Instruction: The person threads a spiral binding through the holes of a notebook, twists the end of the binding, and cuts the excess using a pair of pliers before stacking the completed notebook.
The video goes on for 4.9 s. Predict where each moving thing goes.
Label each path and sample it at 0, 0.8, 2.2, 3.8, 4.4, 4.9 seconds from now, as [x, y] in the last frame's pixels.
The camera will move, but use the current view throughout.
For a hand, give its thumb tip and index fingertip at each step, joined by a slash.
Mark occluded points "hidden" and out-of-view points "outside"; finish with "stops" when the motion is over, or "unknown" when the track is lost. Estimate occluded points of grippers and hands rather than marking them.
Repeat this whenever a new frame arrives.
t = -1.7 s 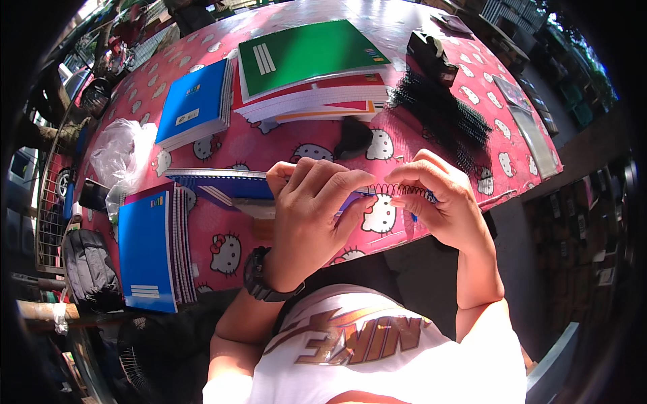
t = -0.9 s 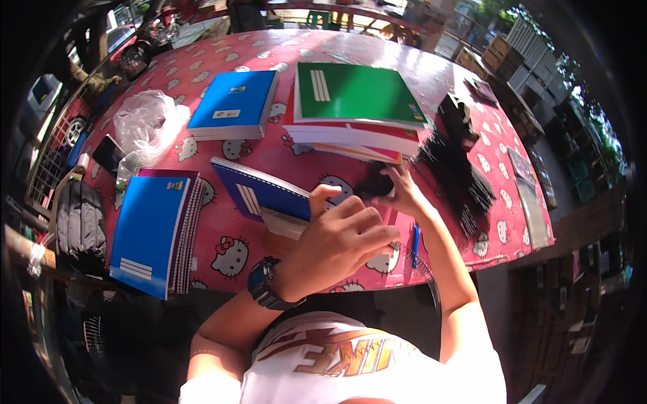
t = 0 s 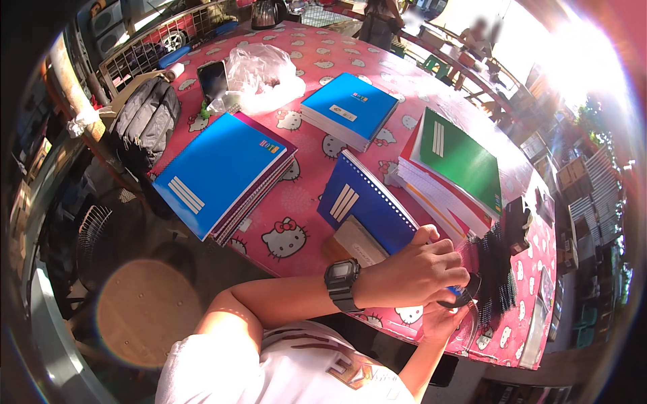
dark blue notebook: [372, 207] [387, 222] [398, 251] [364, 211] [357, 206] [352, 204]
black spiral coil: hidden hidden [475, 302] [466, 299] [462, 304] [455, 300]
black rubber pad: [463, 293] [464, 264] [475, 269] [481, 272] [473, 274] [463, 263]
left hand: [452, 296]/[453, 284] [181, 185]/[149, 182] [422, 257]/[427, 226] [443, 269]/[444, 257] [431, 271]/[427, 249] [424, 273]/[427, 243]
right hand: [475, 303]/[460, 279] [476, 280]/[461, 267] [511, 275]/[463, 253] [507, 294]/[484, 258] [506, 296]/[466, 259] [493, 275]/[455, 255]

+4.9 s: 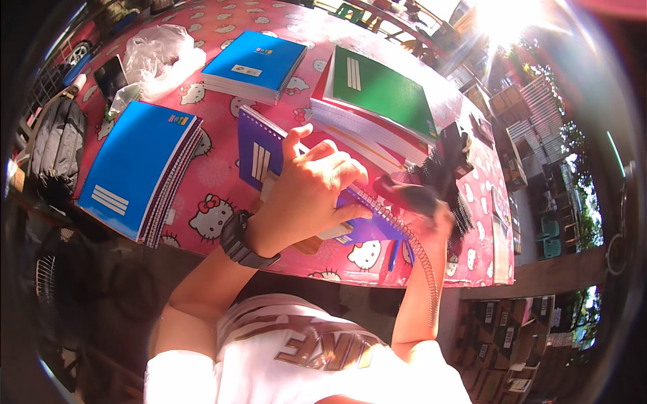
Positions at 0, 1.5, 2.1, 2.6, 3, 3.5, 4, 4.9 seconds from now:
dark blue notebook: [273, 162] [320, 185] [320, 182] [321, 185] [321, 186] [332, 181] [351, 176] [392, 179]
black spiral coil: [409, 237] [367, 192] [351, 181] [346, 174] [343, 173] [343, 156] [355, 158] [399, 173]
black rubber pad: [407, 196] [368, 158] [345, 133] [342, 120] hidden hidden hidden hidden
wooden notebook stand: [308, 237] [308, 237] [308, 237] [308, 237] [308, 237] [308, 237] [320, 211] [318, 222]
left hand: [366, 216]/[361, 183] [290, 148]/[272, 103] [272, 136]/[256, 102] [273, 137]/[259, 100] [276, 140]/[262, 102] [288, 188]/[273, 174] [297, 183]/[278, 174] [277, 192]/[269, 186]
right hand: [444, 203]/[396, 189] [375, 150]/[345, 140] [373, 128]/[331, 125] [354, 117]/[316, 116] [327, 127]/[313, 125] [378, 238]/[400, 218] [397, 238]/[408, 228] [277, 199]/[280, 177]

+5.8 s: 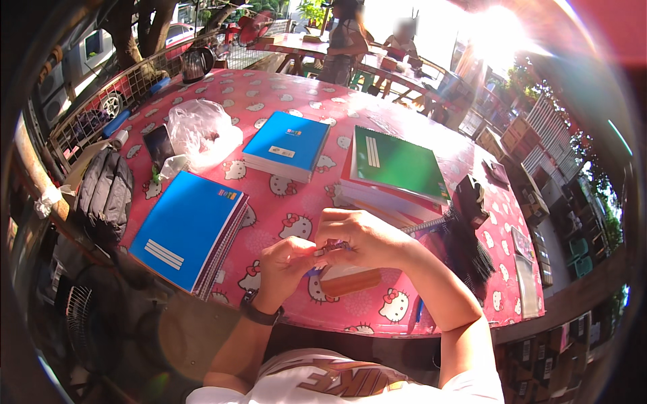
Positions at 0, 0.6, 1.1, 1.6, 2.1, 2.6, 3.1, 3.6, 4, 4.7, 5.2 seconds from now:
dark blue notebook: [420, 239] [412, 236] [225, 168] [182, 235] [188, 234] stops
black spiral coil: [412, 228] [407, 225] [349, 192] [227, 243] [228, 251] [228, 250] [220, 243] stops
blue-handled pliers: [332, 247] [320, 234] [382, 272] [429, 299] stops
left hand: [317, 255]/[312, 250] [317, 243]/[305, 229] [187, 249]/[169, 235] [134, 246]/[130, 240] [129, 244]/[139, 236] [133, 243]/[139, 235] [134, 262]/[124, 252] [294, 251]/[298, 246] [289, 249]/[290, 247] [303, 260]/[303, 257] [300, 262]/[300, 259]
right hand: [321, 260]/[325, 245] [321, 244]/[325, 233] [325, 62]/[336, 50] [241, 190]/[244, 184] [246, 194]/[242, 193] [248, 194]/[241, 190] [269, 300]/[262, 297] [332, 316]/[326, 310] [329, 315]/[324, 309] [322, 300]/[317, 294] [319, 299]/[313, 292]

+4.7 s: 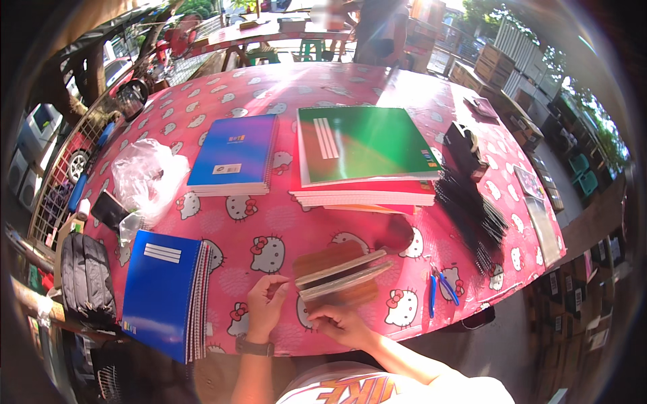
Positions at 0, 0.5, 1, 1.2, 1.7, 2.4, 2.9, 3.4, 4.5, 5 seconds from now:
left hand: [287, 285]/[286, 281] [285, 286]/[285, 282] [286, 285]/[285, 281] [286, 285]/[285, 281] [288, 286]/[286, 281] [290, 286]/[287, 281] [290, 286]/[287, 281] [275, 278]/[273, 271] [284, 280]/[283, 276] [285, 281]/[286, 278]
right hand: [319, 323]/[312, 319] [315, 322]/[307, 317] [315, 323]/[308, 317] [315, 323]/[308, 317] [317, 321]/[308, 316] [315, 321]/[309, 316] [316, 321]/[310, 316] [346, 347]/[333, 339] [417, 261]/[413, 261] [398, 275]/[398, 250]

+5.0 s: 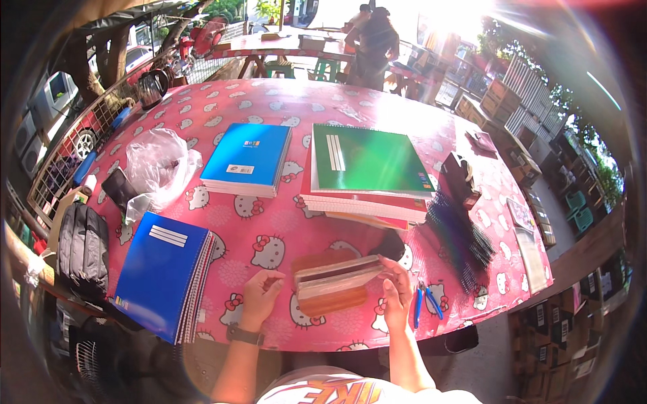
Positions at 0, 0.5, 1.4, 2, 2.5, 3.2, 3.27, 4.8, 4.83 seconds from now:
wooden notebook stand: [335, 281] [324, 282] [295, 291] stops
green notebook: [368, 160] [368, 160] [362, 149] [351, 231] [327, 264] [323, 259] [315, 260] [300, 252] [300, 253]
left hand: [280, 280]/[280, 277] [315, 292]/[288, 252] [264, 202]/[261, 179] [292, 244]/[280, 223] [247, 252]/[251, 244] [240, 246]/[252, 236] [230, 236]/[243, 228] [400, 290]/[394, 260] [401, 290]/[393, 263]
right hand: [386, 281]/[388, 259] [377, 279]/[375, 257] [452, 190]/[455, 174] [389, 271]/[396, 269] [416, 262]/[408, 242] [360, 289]/[368, 273] [352, 295]/[360, 280] [451, 286]/[449, 270] [451, 287]/[448, 271]

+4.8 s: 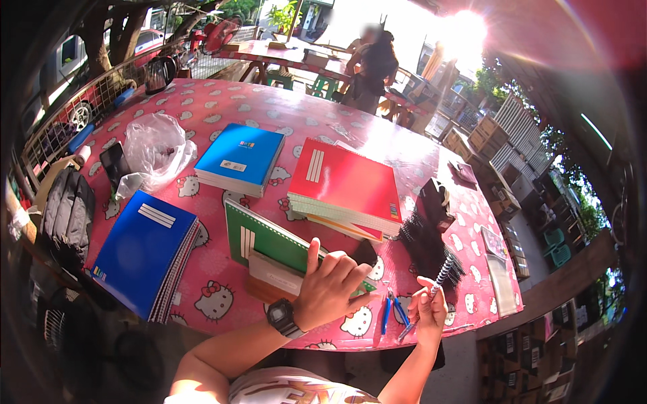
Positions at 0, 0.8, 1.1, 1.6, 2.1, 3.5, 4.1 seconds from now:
green notebook: [283, 247] [278, 245] [277, 246] [280, 246] [294, 249] [287, 252] [268, 246]
black spiral coil: [431, 295] [413, 300] [429, 300] [411, 318] [392, 282] [370, 289] hidden
left hand: [373, 291]/[368, 264] [372, 285]/[372, 275] [372, 288]/[375, 271] [360, 283]/[369, 279] [368, 281]/[374, 279] [358, 289]/[368, 277] [365, 294]/[361, 285]
right hand: [420, 294]/[419, 280] [417, 286]/[411, 272] [443, 271]/[446, 246] [414, 280]/[415, 258] [385, 286]/[388, 273] [372, 301]/[375, 273] [351, 275]/[359, 246]

